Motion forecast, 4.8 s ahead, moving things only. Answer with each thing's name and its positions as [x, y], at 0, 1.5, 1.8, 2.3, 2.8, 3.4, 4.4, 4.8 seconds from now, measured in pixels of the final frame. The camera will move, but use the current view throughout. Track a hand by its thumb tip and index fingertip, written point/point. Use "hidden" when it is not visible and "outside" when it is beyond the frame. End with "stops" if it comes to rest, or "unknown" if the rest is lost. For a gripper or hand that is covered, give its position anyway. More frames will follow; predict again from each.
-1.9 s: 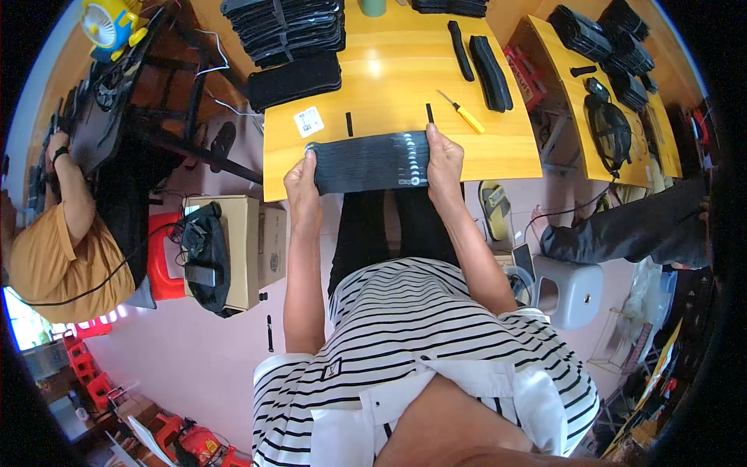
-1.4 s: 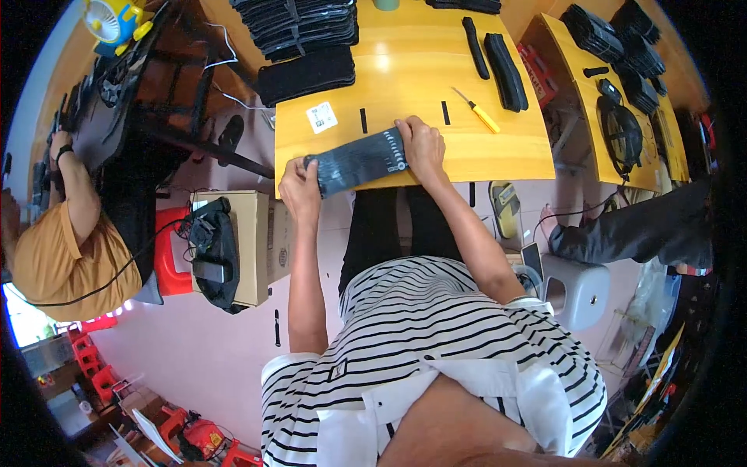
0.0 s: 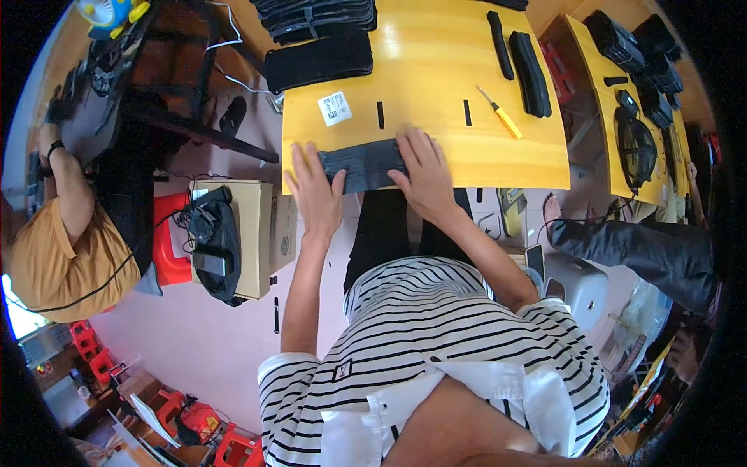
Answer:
flat sheet of joined black straps: [362, 166] [312, 53] [316, 51] [323, 56] stops
narrow bundle of black straps: [501, 46] [501, 46] [501, 46] [501, 46] [501, 46] [484, 27] [328, 158] [296, 148]
yellow-handled awl: [501, 113] [501, 113] [501, 113] [501, 113] hidden hidden [497, 109] [422, 193]
left hand: [339, 171]/[309, 147] [268, 70]/[259, 65] [271, 66]/[260, 59] [275, 70]/[265, 61] [258, 115]/[251, 111] [314, 172]/[314, 168] [352, 172]/[339, 144] [329, 161]/[315, 134]
right hand: [397, 170]/[407, 134] [369, 46]/[371, 40] [368, 44]/[372, 35] [367, 52]/[374, 46] [477, 49]/[483, 35] [487, 62]/[493, 41] [494, 114]/[490, 109] [422, 193]/[401, 161]

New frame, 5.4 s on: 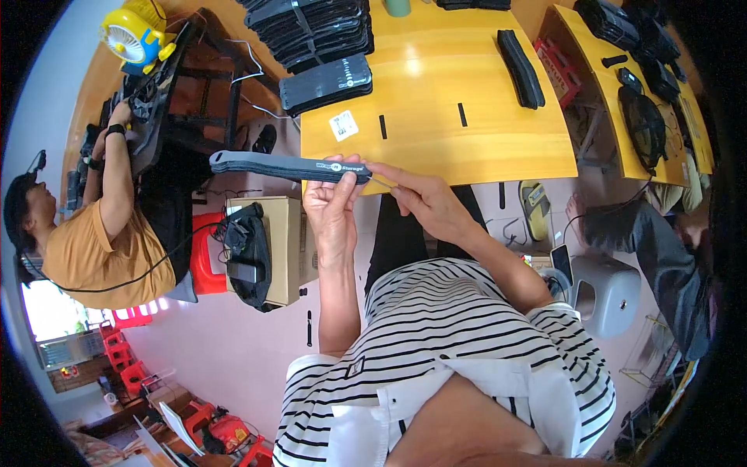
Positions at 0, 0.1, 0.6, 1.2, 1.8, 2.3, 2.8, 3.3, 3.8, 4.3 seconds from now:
narrow bundle of black straps: [291, 167] [287, 171] [287, 173] [297, 173] [304, 165] [305, 163] [307, 162] [305, 159] [313, 182] [329, 209]
left hand: [350, 174]/[337, 157] [351, 175]/[335, 158] [358, 177]/[339, 158] [358, 177]/[343, 161] [362, 175]/[347, 163] [362, 176]/[348, 164] [364, 178]/[348, 164] [368, 181]/[351, 165] [379, 185]/[367, 171] [373, 196]/[357, 183]
right hand: [397, 193]/[374, 163] [397, 193]/[373, 164] [396, 194]/[375, 166] [397, 197]/[379, 169] [401, 196]/[379, 170] [400, 199]/[379, 175] [403, 199]/[379, 174] [402, 199]/[379, 174] [404, 191]/[389, 171] [383, 192]/[364, 176]

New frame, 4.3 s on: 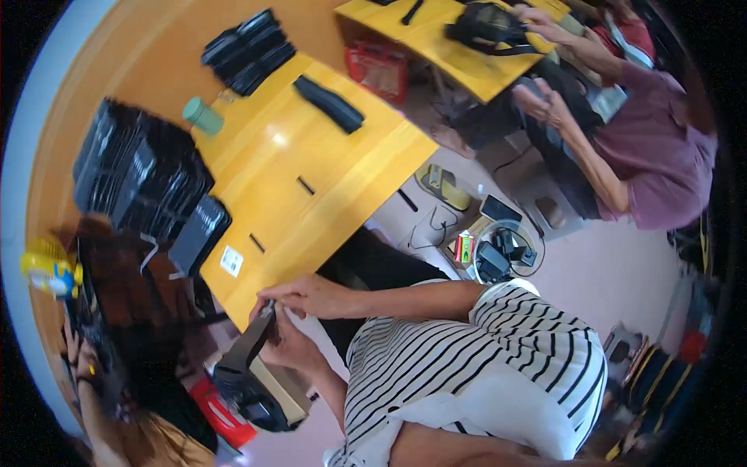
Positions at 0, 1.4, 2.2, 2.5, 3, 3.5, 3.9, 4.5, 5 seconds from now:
narrow bundle of black straps: [249, 342] [239, 304] [244, 303] [246, 302] [252, 293] [254, 295] [256, 293] [262, 291] [310, 309]
yellow-handled awl: hidden [314, 285] [317, 295] [318, 293] [320, 290] [322, 287] [324, 285] [345, 276] [333, 207]
left hand: [277, 307]/[259, 306] [277, 306]/[274, 294] [271, 304]/[274, 290] [277, 300]/[280, 288] [286, 294]/[290, 281] [297, 297]/[295, 282] [300, 298]/[298, 280] [319, 295]/[317, 279] [359, 333]/[360, 300]
right hand: [279, 302]/[258, 298] [311, 284]/[299, 293] [321, 296]/[292, 293] [326, 294]/[289, 293] [327, 287]/[293, 285] [323, 287]/[300, 285] [325, 291]/[305, 289] [327, 292]/[322, 286] [321, 223]/[327, 223]

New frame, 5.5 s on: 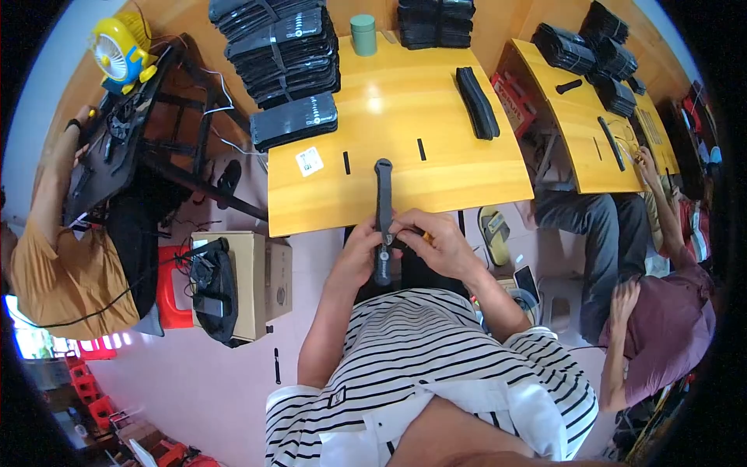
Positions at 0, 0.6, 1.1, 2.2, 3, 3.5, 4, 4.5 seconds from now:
narrow bundle of black straps: [384, 219] [321, 282] [295, 203] [293, 195] stops
yellow-handled awl: [425, 236] [525, 96] [502, 158] [451, 210] [447, 183] [436, 137] [433, 138] [426, 139]
black strap with white logo: [466, 142] [506, 70] [454, 163] [376, 211] [376, 182] [383, 147] stops
left hand: [390, 233]/[396, 214] [321, 296]/[340, 289] [292, 201]/[290, 196] [386, 205]/[393, 207] [340, 184]/[340, 180] [339, 152]/[335, 154] stops
right hand: [404, 225]/[400, 222] [526, 64]/[526, 62] [479, 154]/[470, 141] [431, 213]/[431, 214] [429, 183]/[431, 186] [421, 143]/[425, 147] stops

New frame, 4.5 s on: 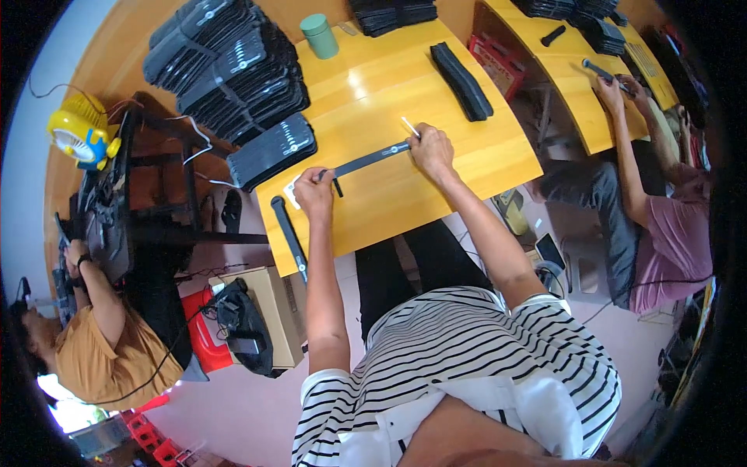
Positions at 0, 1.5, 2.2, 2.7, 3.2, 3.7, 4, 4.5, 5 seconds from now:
narrow bundle of black straps: [292, 239] [303, 257] [298, 271] [291, 275] [290, 274] [292, 272] [292, 271] [317, 290] [376, 309]
yellow-handled awl: [417, 134] [411, 259] [394, 261] [382, 271] [381, 270] [382, 270] [382, 269] [389, 269] [387, 259]
left hand: [329, 172]/[325, 174] [319, 251]/[312, 250] [321, 258]/[329, 250] [327, 259]/[321, 250] [330, 258]/[320, 250] [333, 257]/[324, 250] [338, 258]/[327, 250] [357, 260]/[341, 251] [370, 260]/[356, 250]
right hand: [411, 138]/[419, 138] [397, 266]/[399, 261] [381, 253]/[365, 251] [381, 270]/[355, 251] [381, 271]/[357, 250] [381, 272]/[356, 252] [381, 269]/[358, 251] [381, 263]/[361, 246] [383, 260]/[368, 239]

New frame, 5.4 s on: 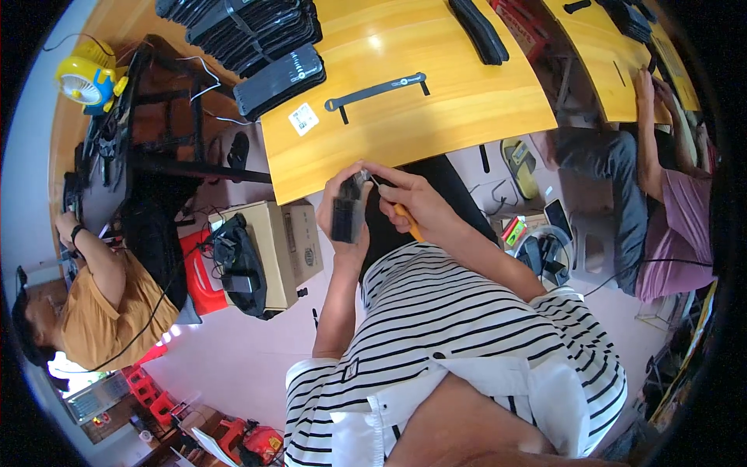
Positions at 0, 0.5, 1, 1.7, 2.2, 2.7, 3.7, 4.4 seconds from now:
narrow bundle of black straps: [349, 205] [332, 171] [305, 173] [296, 160] [324, 156] [325, 159] [374, 162] [394, 176]
yellow-handled awl: [398, 209] [397, 182] [401, 182] [402, 186] [403, 189] hidden hidden [438, 180]
left hand: [368, 183]/[357, 168] [364, 180]/[358, 167] [358, 177]/[350, 162] [356, 171]/[342, 159] [370, 188]/[367, 169] [377, 192]/[369, 173] [397, 218]/[403, 187] [412, 233]/[421, 195]
right hand: [384, 189]/[366, 168] [390, 181]/[367, 165] [389, 181]/[371, 169] [392, 178]/[374, 161] [399, 191]/[379, 187] [401, 197]/[381, 189] [408, 224]/[413, 221] [431, 193]/[433, 187]

